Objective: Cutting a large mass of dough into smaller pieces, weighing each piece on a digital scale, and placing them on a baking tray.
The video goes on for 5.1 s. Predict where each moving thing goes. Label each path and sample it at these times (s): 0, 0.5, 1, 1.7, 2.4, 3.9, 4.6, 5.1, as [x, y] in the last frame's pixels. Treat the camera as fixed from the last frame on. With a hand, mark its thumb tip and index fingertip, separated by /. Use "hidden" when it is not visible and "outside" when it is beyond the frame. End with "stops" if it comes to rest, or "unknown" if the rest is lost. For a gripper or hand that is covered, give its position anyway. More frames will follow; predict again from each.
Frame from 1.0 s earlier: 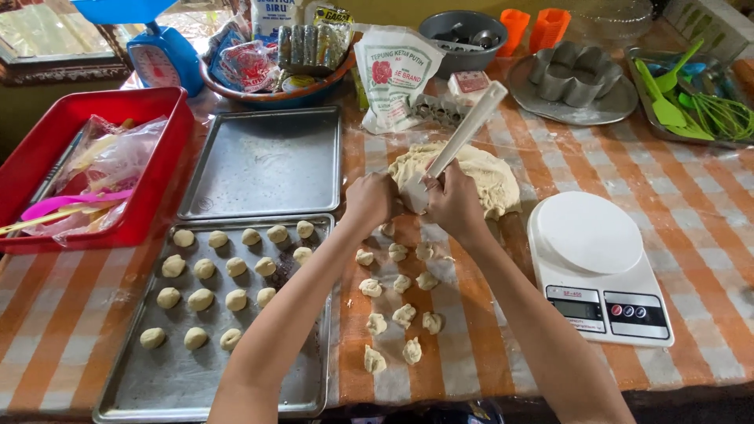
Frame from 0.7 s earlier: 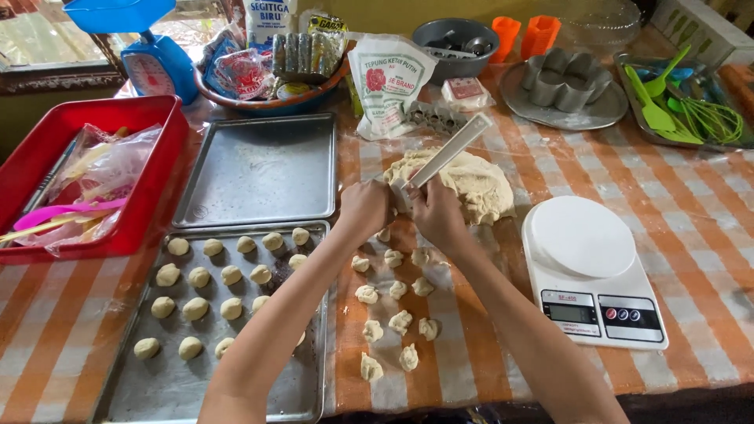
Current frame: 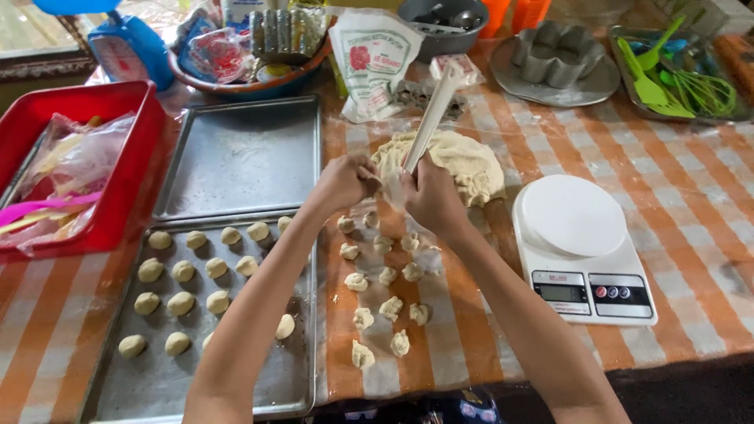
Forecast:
white plastic spatula: [424, 135] [529, 171] [507, 187] [507, 187] [507, 187] [507, 187] [514, 174] [544, 101]
small dough piece: [372, 175] [391, 164] [428, 168] [498, 183] [573, 200] [436, 345] stops
left hand: [379, 183]/[381, 178] [399, 177]/[401, 158] [433, 181]/[423, 164] [426, 208]/[434, 194] [418, 201]/[422, 194] [397, 194]/[403, 189] [389, 200]/[375, 182] [369, 186]/[369, 181]
right hand: [404, 175]/[408, 170] [518, 188]/[554, 135] [440, 159]/[425, 148] [558, 198]/[572, 193] [634, 157]/[616, 170] [434, 354]/[432, 336] [483, 199]/[495, 160] [522, 120]/[536, 102]

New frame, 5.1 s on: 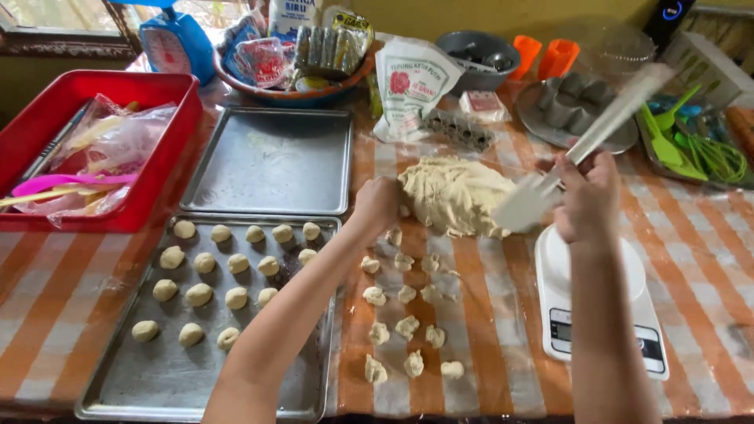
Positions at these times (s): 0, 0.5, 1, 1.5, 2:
white plastic spatula: [583, 145] [461, 154] [441, 165] [469, 162] [448, 164]
left hand: [392, 203]/[393, 198] [409, 208]/[408, 209] [402, 209]/[400, 206] [403, 211]/[395, 202] [394, 207]/[391, 202]
right hand: [557, 159]/[572, 145] [428, 175]/[434, 169] [424, 193]/[425, 190] [430, 182]/[431, 178] [415, 187]/[415, 184]

